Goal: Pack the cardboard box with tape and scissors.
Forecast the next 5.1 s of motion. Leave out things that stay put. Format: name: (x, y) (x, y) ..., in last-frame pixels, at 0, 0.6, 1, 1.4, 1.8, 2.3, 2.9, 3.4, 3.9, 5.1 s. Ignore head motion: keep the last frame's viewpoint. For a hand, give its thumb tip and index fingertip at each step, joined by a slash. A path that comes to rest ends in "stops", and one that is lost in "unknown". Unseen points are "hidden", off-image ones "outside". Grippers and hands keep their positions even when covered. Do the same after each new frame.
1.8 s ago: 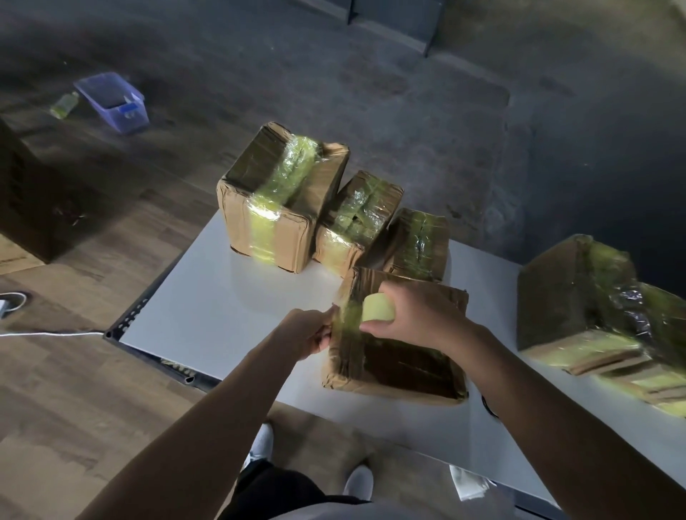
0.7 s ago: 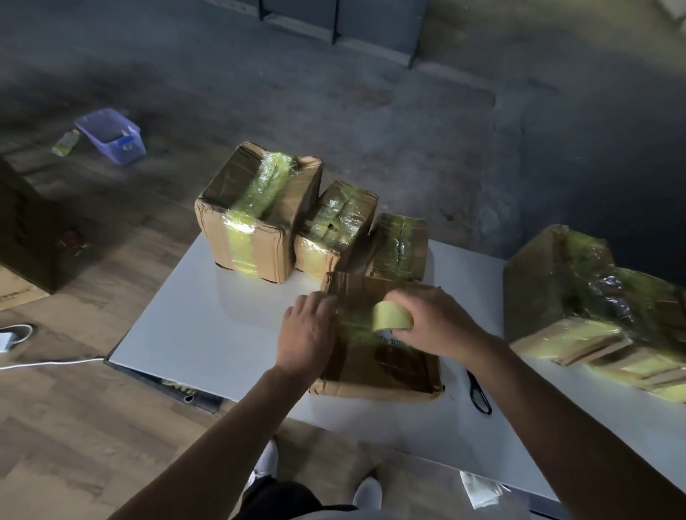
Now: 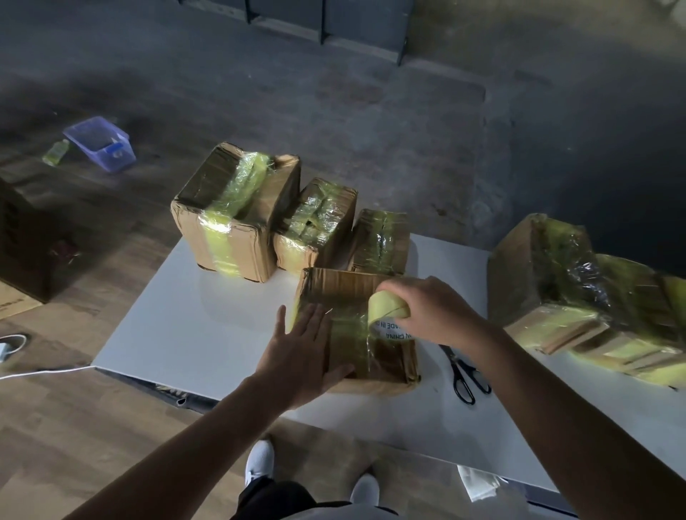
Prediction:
medium cardboard box with white label: (356, 332) (363, 331) (366, 325) (368, 327) (370, 330) (374, 314) (350, 302) (315, 306) (304, 301) (309, 300)
roll of yellowish packing tape: (389, 315) (415, 317) (411, 312) (457, 337) (439, 339) (426, 288) (403, 284) (347, 284) (377, 278) (381, 311)
left hand: (353, 362)/(332, 310) (375, 386)/(350, 311) (404, 387)/(387, 310) (405, 392)/(387, 314) (406, 392)/(423, 316) (389, 362)/(379, 281) (341, 360)/(319, 297) (324, 370)/(309, 279) (333, 362)/(319, 280) (346, 354)/(362, 303)
right hand: (392, 319)/(376, 290) (417, 319)/(404, 285) (411, 321)/(406, 287) (456, 341)/(445, 322) (431, 342)/(432, 329) (419, 301)/(411, 261) (405, 298)/(392, 257) (358, 295)/(347, 260) (371, 293)/(366, 263) (370, 325)/(369, 294)

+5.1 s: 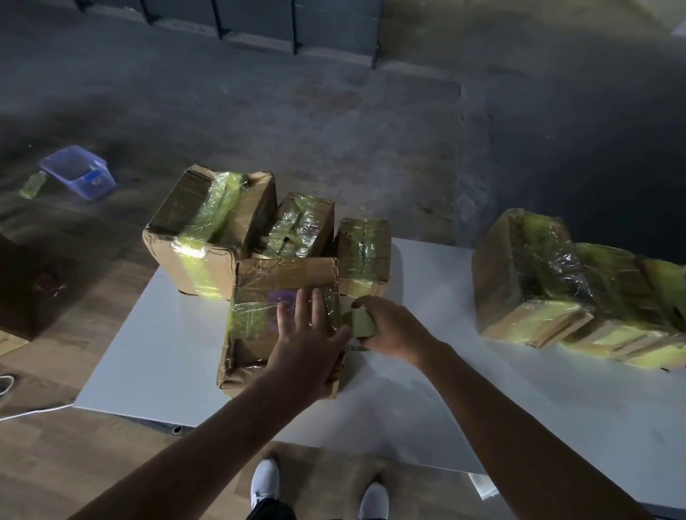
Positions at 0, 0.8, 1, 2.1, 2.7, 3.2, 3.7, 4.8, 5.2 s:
medium cardboard box with white label: (283, 325) (302, 327) (307, 331) (293, 301) stops
roll of yellowish packing tape: (362, 326) (373, 330) stops
black-handled scissors: hidden (448, 366) (448, 367) (405, 289) (389, 287) (381, 286) (380, 286) stops
left hand: (331, 373)/(344, 319) (349, 375)/(334, 327) (347, 365)/(348, 333) (410, 378)/(402, 326) (404, 381)/(402, 329) (404, 383)/(405, 331) (404, 383)/(406, 335) (401, 380)/(402, 336) (399, 379)/(401, 336)
right hand: (355, 339)/(352, 308) (463, 392)/(470, 368) (457, 389)/(467, 370) (421, 300)/(399, 277) (403, 298)/(385, 276) (392, 295)/(382, 278) (378, 262)/(388, 268) (392, 287)/(372, 272) (391, 281)/(375, 269)

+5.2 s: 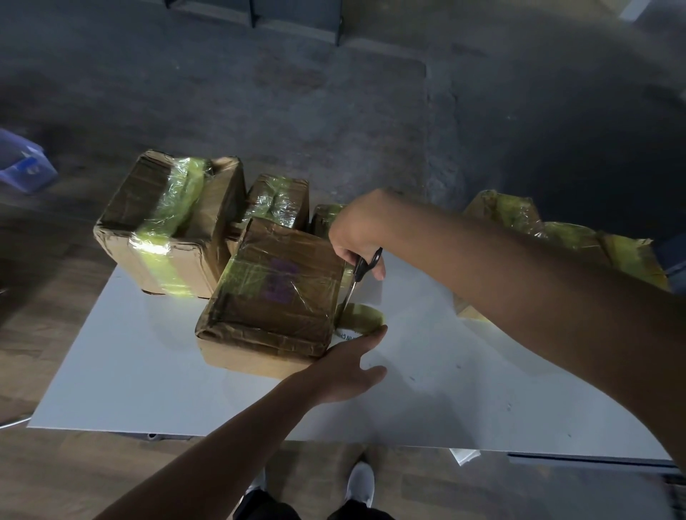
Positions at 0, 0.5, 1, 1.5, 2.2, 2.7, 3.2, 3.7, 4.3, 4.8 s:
medium cardboard box with white label: (273, 297) (273, 297) (273, 297) (273, 297) (253, 305) (236, 308) (225, 323) (248, 335) (235, 340) (229, 342)
roll of yellowish packing tape: (359, 323) (367, 347) (353, 342) (368, 345) (354, 355) stops
black-handled scissors: (357, 277) (348, 280) (395, 291) (404, 346) (401, 349) stops
left hand: (384, 366)/(383, 323) (383, 366)/(381, 328) (365, 350)/(375, 336) (381, 362)/(390, 348) (282, 292)/(288, 284) (262, 297)/(265, 270) (240, 272)/(235, 256) (308, 329)/(306, 290) (234, 334)/(194, 304) (240, 324)/(212, 323)
right hand: (371, 268)/(354, 257) (367, 284)/(347, 266) (404, 305)/(418, 291) (412, 356)/(413, 355) (315, 277)/(326, 305) (299, 275)/(292, 314) (316, 284)/(308, 300) (300, 285)/(315, 299) (268, 320)/(323, 291) (269, 311)/(327, 284)

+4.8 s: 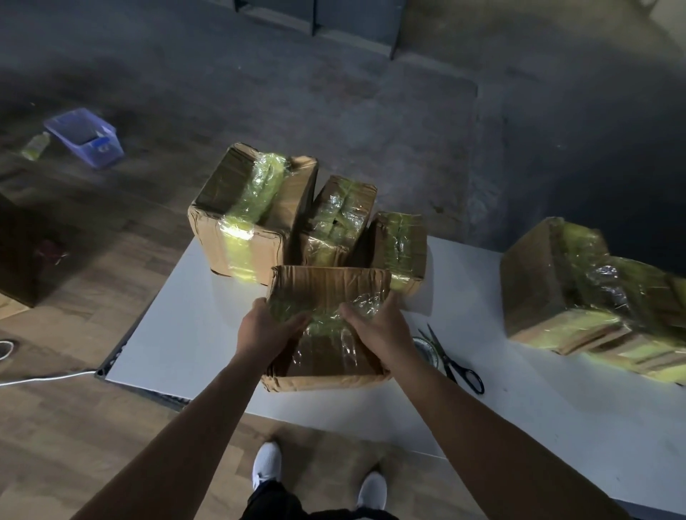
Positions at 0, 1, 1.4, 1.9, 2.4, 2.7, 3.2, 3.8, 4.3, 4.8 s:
medium cardboard box with white label: (327, 327) (348, 313) (333, 309) (316, 330) (316, 332) (317, 335) (325, 334) (369, 325) (401, 313) (448, 295)
left hand: (310, 314)/(281, 309) (361, 308)/(353, 268) (277, 276)/(274, 300) (278, 295)/(267, 307) (295, 319)/(263, 316) (288, 317)/(261, 316) (308, 328)/(281, 310) (354, 271)/(354, 251) (388, 250)/(373, 253) (463, 237)/(458, 233)
right hand: (340, 305)/(391, 288) (359, 272)/(368, 273) (331, 269)/(352, 282) (297, 329)/(307, 317) (330, 298)/(363, 290) (336, 299)/(362, 287) (342, 315)/(363, 304) (378, 271)/(408, 265) (483, 237)/(464, 235) (528, 225)/(516, 247)

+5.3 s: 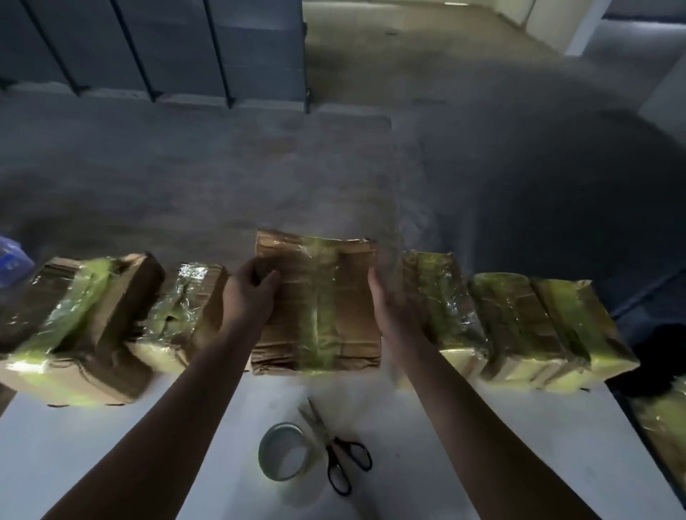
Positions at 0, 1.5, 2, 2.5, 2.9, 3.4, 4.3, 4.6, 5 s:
medium cardboard box with white label: (316, 303) (361, 316) stops
roll of yellowish packing tape: (286, 451) (286, 451) (286, 451) (286, 451) (286, 451) (286, 451) (284, 446) (281, 434) (193, 428)
small narrow taped cardboard box: hidden (265, 310) (255, 352) (250, 371) (235, 408) (208, 435) (196, 440) (203, 457) (173, 477)
left hand: (274, 273)/(271, 263) (248, 323)/(250, 305) (243, 357)/(222, 348) (237, 388)/(221, 359) (217, 421)/(205, 388) (196, 483)/(192, 421) (189, 499)/(175, 405) (174, 503)/(202, 399) (162, 420)/(180, 419)
right hand: (373, 270)/(373, 273) (279, 318)/(286, 314) (264, 378)/(285, 353) (262, 401)/(286, 365) (231, 403)/(250, 390) (229, 396)/(242, 409) (302, 441)/(316, 437) (299, 428)/(314, 417) (200, 447)/(217, 412)

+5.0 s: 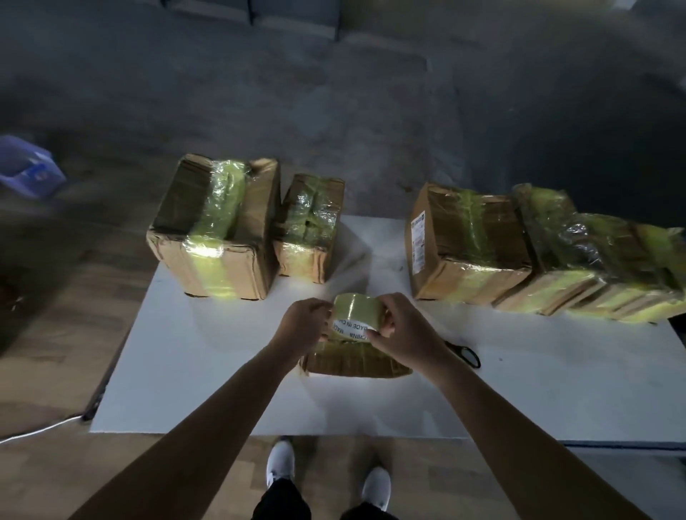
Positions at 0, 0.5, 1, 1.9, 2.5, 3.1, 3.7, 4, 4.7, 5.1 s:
roll of yellowish packing tape: (357, 316) (345, 322) (341, 324) (346, 323) (333, 336) (333, 336) (360, 334) (380, 333) (411, 340) (408, 339)
small narrow taped cardboard box: (354, 354) (354, 354) (354, 354) (354, 354) (342, 349) (346, 348) (349, 343) (351, 340) stops
left hand: (322, 310)/(332, 312) (324, 317)/(329, 316) (335, 319)/(330, 318) (295, 315)/(297, 318) (295, 328)/(292, 342) (290, 334)/(285, 326) (302, 327)/(295, 326) (304, 327)/(296, 327) (324, 339)/(320, 315) (374, 383)/(361, 309)
right hand: (364, 332)/(373, 306) (342, 342)/(347, 307) (330, 345)/(341, 310) (333, 341)/(335, 321) (315, 331)/(329, 332) (312, 338)/(324, 329) (348, 331)/(357, 327) (362, 340)/(382, 331) (394, 333)/(414, 332) (396, 333)/(414, 332)

